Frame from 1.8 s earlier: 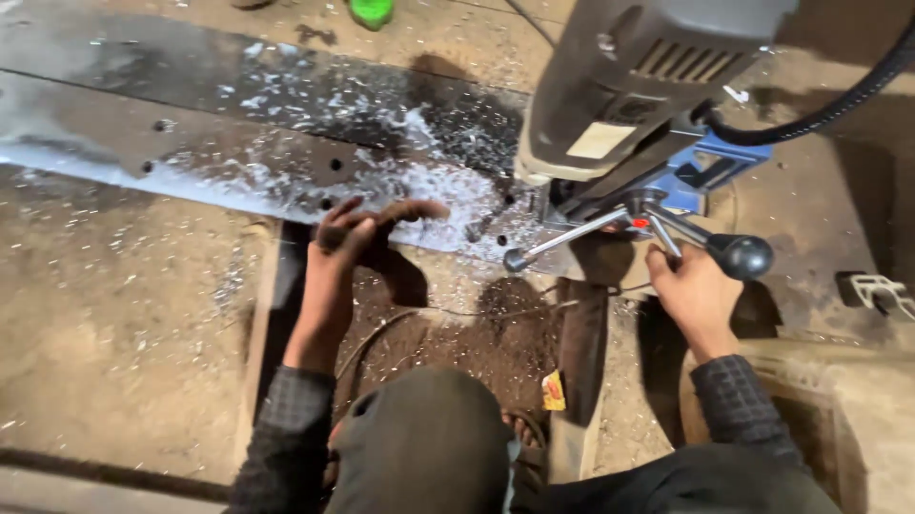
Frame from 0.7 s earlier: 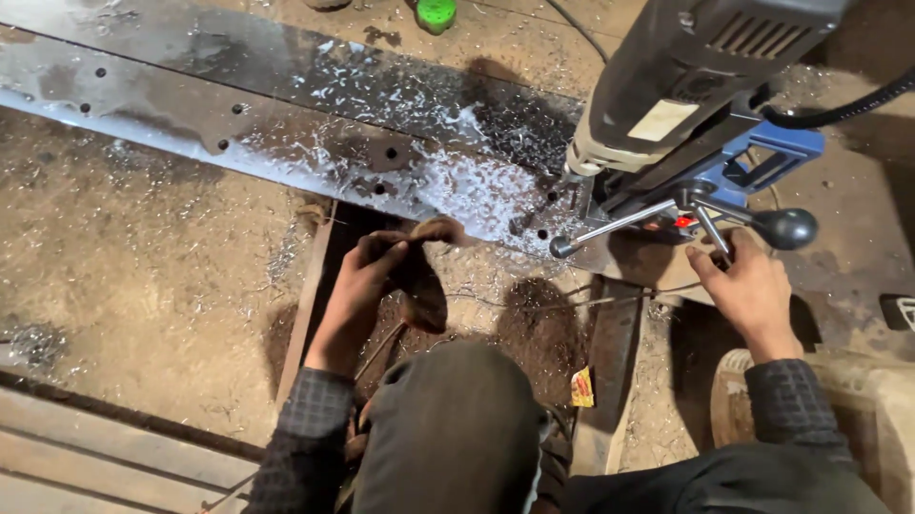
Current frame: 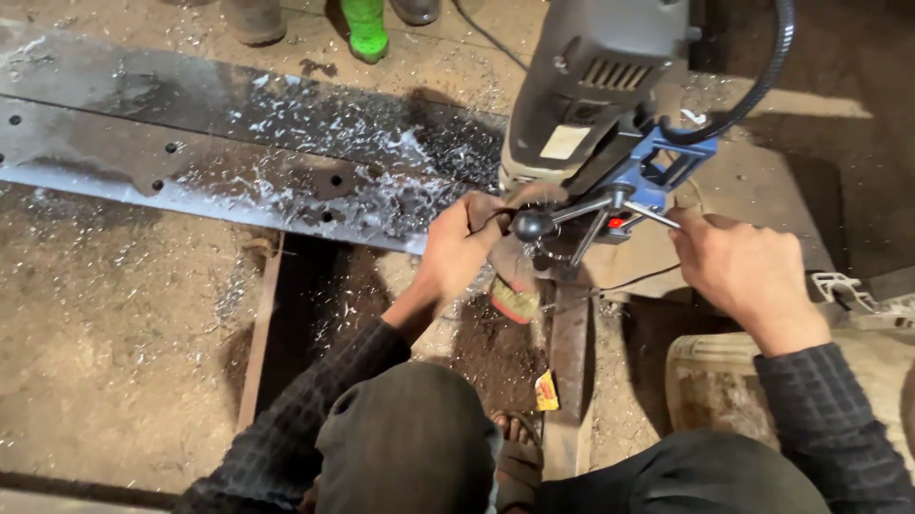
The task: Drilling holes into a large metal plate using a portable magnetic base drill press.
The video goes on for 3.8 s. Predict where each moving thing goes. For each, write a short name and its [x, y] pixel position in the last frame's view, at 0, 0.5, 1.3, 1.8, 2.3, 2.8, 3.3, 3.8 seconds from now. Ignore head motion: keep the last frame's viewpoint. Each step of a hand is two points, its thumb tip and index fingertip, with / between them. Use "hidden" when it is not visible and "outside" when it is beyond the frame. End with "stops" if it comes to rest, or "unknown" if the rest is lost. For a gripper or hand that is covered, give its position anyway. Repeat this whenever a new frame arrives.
dirty work glove used as a rag: [512, 257] [474, 276] [346, 260] [376, 254] [424, 252] [468, 268] [182, 221] [243, 233]
left hand: [496, 223]/[492, 209] [473, 266]/[469, 247] [344, 233]/[347, 221] [384, 223]/[382, 211] [425, 215]/[427, 200] [470, 230]/[476, 216] [164, 179]/[161, 165] [227, 226]/[223, 215]
right hand: [675, 235]/[685, 222] [680, 228]/[685, 221] [638, 207]/[659, 188] [573, 223]/[604, 205] [511, 250]/[517, 195] [510, 226]/[526, 188] [520, 294]/[524, 247] [515, 284]/[511, 252]

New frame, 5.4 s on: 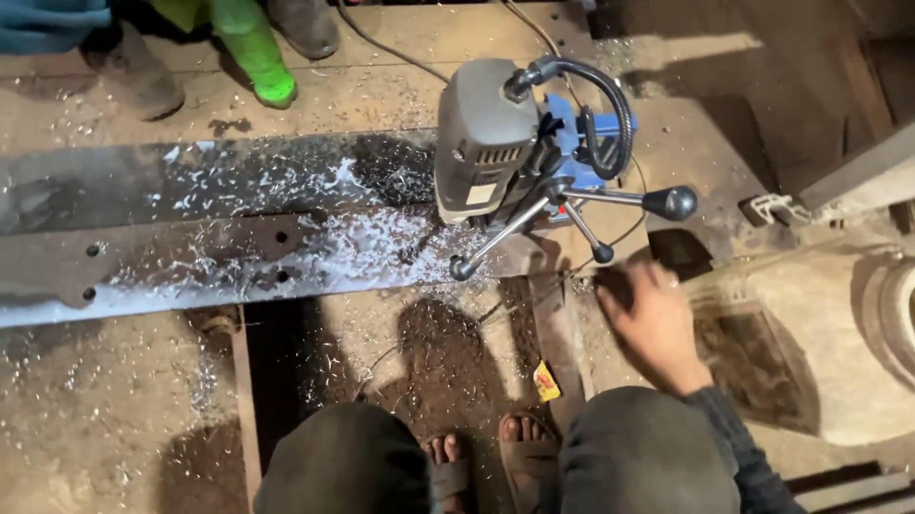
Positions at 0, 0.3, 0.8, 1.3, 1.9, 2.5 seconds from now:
grey and blue magnetic drill press: [512, 157] [512, 162] [553, 158] [610, 116] [438, 132] [506, 108]
left hand: [309, 503]/[310, 477] [360, 385]/[361, 361] [486, 269]/[482, 247] [573, 217]/[558, 209] [558, 250]/[562, 257] [485, 312]/[484, 307]
right hand: [598, 296]/[616, 268] [569, 252]/[574, 246] [552, 251]/[550, 235] [547, 305]/[546, 281] [705, 232]/[704, 221] [556, 233]/[581, 234]

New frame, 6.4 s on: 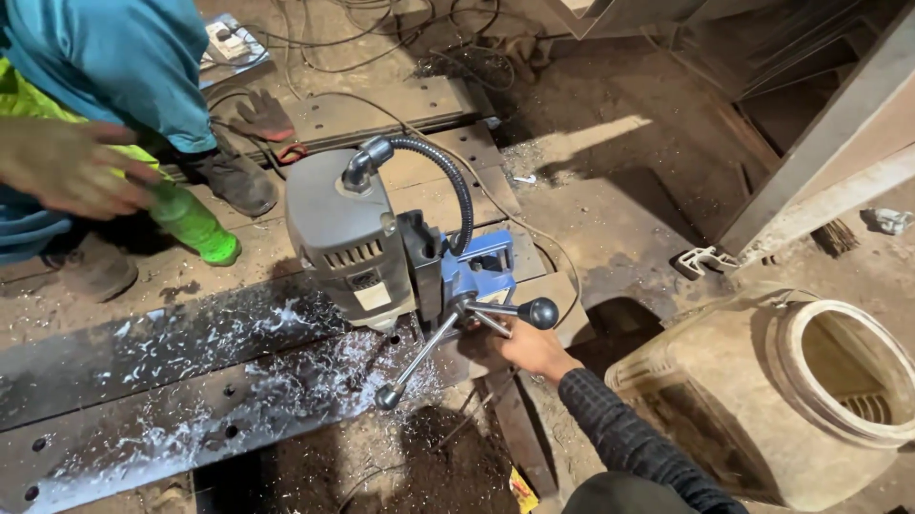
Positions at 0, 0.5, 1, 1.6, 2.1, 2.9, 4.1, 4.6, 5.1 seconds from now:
grey and blue magnetic drill press: [389, 257] [394, 255] [405, 234] [399, 245] [398, 286] [327, 352] [418, 374] [426, 394] [427, 393]
right hand: [491, 343]/[490, 323] [490, 345]/[486, 325] [502, 331]/[514, 318] [514, 333]/[516, 290] [510, 344]/[507, 288] [464, 357]/[468, 313] [501, 285]/[456, 255] [495, 291]/[479, 264] [493, 297]/[479, 263]

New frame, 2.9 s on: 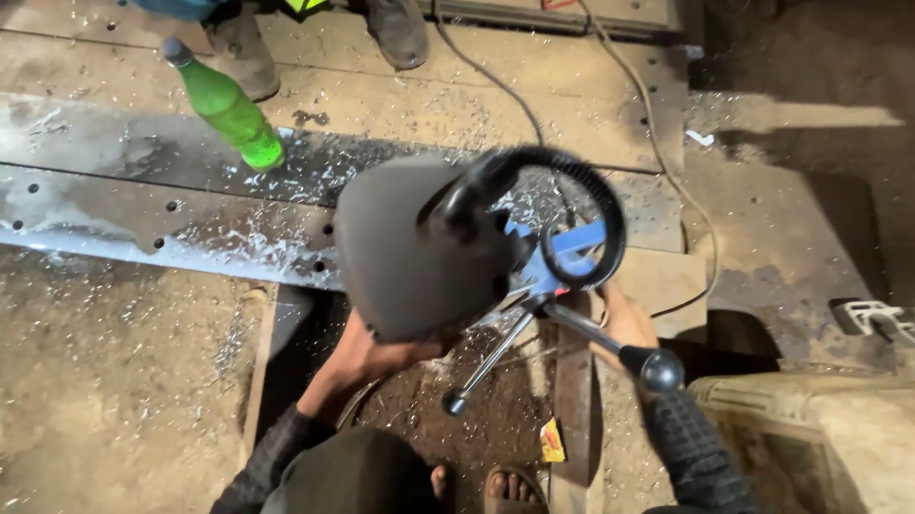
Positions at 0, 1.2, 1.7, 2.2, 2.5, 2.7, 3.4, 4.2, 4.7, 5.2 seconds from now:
grey and blue magnetic drill press: [460, 257] [548, 322] [541, 342] [550, 345] [526, 359] [501, 361] [510, 386] [523, 386] [543, 377] [552, 348]
large open plastic jerrycan: [815, 445] [815, 445] [815, 445] [815, 445] [815, 445] [815, 445] [815, 445] [815, 445] outside outside
left hand: [446, 352]/[447, 307] [503, 397]/[506, 357] [500, 408]/[495, 342] [469, 317]/[529, 248] [654, 312]/[715, 280] [672, 361]/[732, 343] [643, 372]/[644, 364] [622, 434]/[638, 426] [627, 435]/[636, 429] [624, 423]/[629, 416]
right hand: [569, 316]/[589, 274] [655, 267]/[619, 213] [640, 268]/[634, 232] [636, 274]/[640, 232] [630, 264]/[649, 206] [626, 262]/[646, 212] [634, 281]/[654, 224] [725, 399]/[800, 343] outside outside

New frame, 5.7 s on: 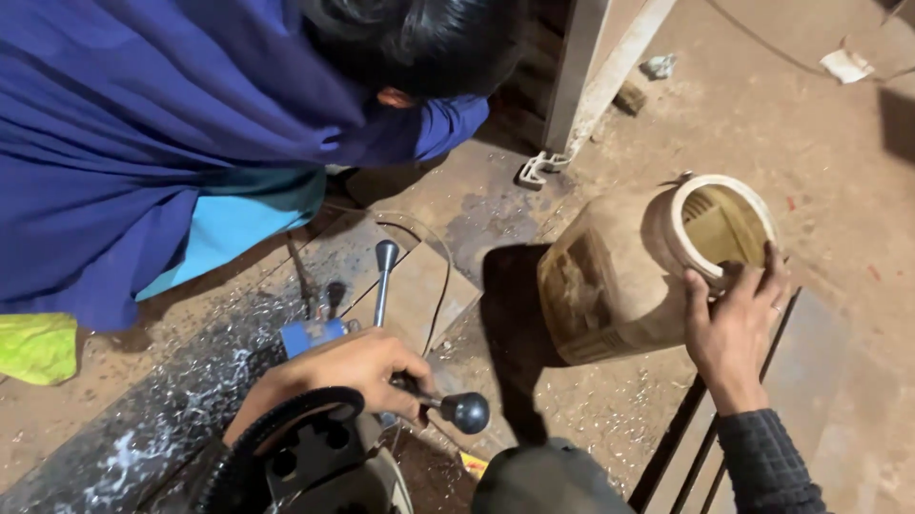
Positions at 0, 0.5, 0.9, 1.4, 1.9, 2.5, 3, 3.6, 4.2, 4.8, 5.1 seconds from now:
grey and blue magnetic drill press: [326, 450] [331, 462] [309, 462] [291, 460] [295, 445] [304, 450] [308, 453] [330, 479] [295, 458] [328, 455] [326, 461]
large open plastic jerrycan: [650, 271] [703, 275] [684, 286] [663, 289] stops
thin metal rod: hidden hidden hidden hidden [463, 99] [463, 99] [367, 165] [560, 407] [540, 399] stops
drill power cord: [446, 278] [446, 278] [446, 278] [443, 277] [512, 272] [481, 318] stops
left hand: [418, 411]/[426, 399] [409, 411]/[424, 408] [399, 403]/[413, 396] [389, 383]/[414, 374] [390, 383]/[410, 376] [389, 388]/[409, 376] [396, 389]/[418, 376] [411, 386]/[427, 375] [432, 388]/[446, 369] [429, 410]/[447, 381] [428, 405]/[445, 378]
right hand: [693, 280]/[742, 269] [789, 278]/[821, 253] [718, 350]/[752, 333] [429, 346]/[436, 350] [521, 307]/[521, 312] [436, 189]/[454, 155] [390, 209]/[403, 209] [593, 460]/[592, 442] [471, 409]/[459, 384] [416, 480]/[396, 468] [418, 479]/[400, 464]

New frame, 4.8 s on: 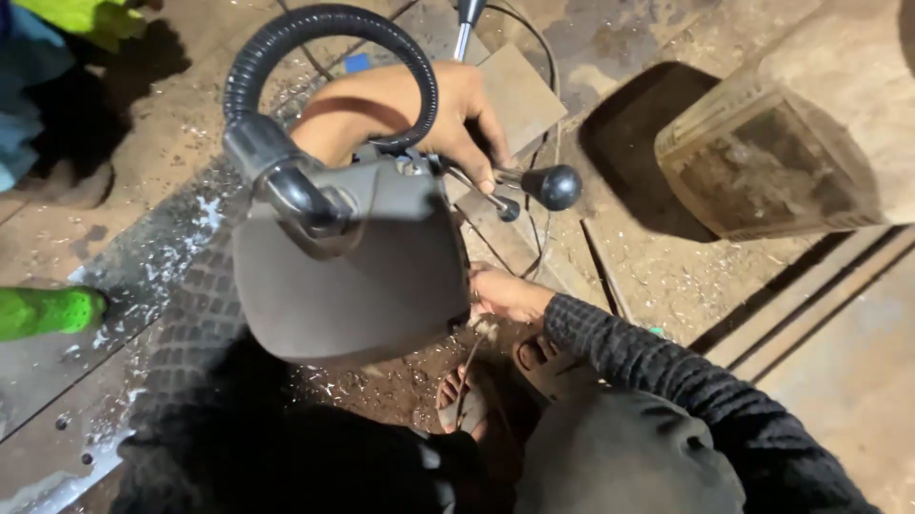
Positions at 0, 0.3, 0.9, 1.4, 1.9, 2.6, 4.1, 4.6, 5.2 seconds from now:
grey and blue magnetic drill press: [355, 243] [352, 249] [348, 267] [360, 243] [429, 102] [456, 76] [387, 63] [450, 98] [424, 3]
left hand: [466, 207]/[491, 180] [465, 201]/[490, 176] [443, 185]/[471, 166] [354, 119]/[345, 113] [319, 106]/[312, 121] [360, 99]/[325, 12] outside [343, 83]/[341, 71] [316, 117]/[301, 147]
right hand: [460, 297]/[441, 285] [460, 294]/[444, 279] [482, 209]/[480, 172] [453, 101]/[447, 96] outside outside [543, 153]/[514, 105] [567, 154]/[560, 26] [538, 84]/outside

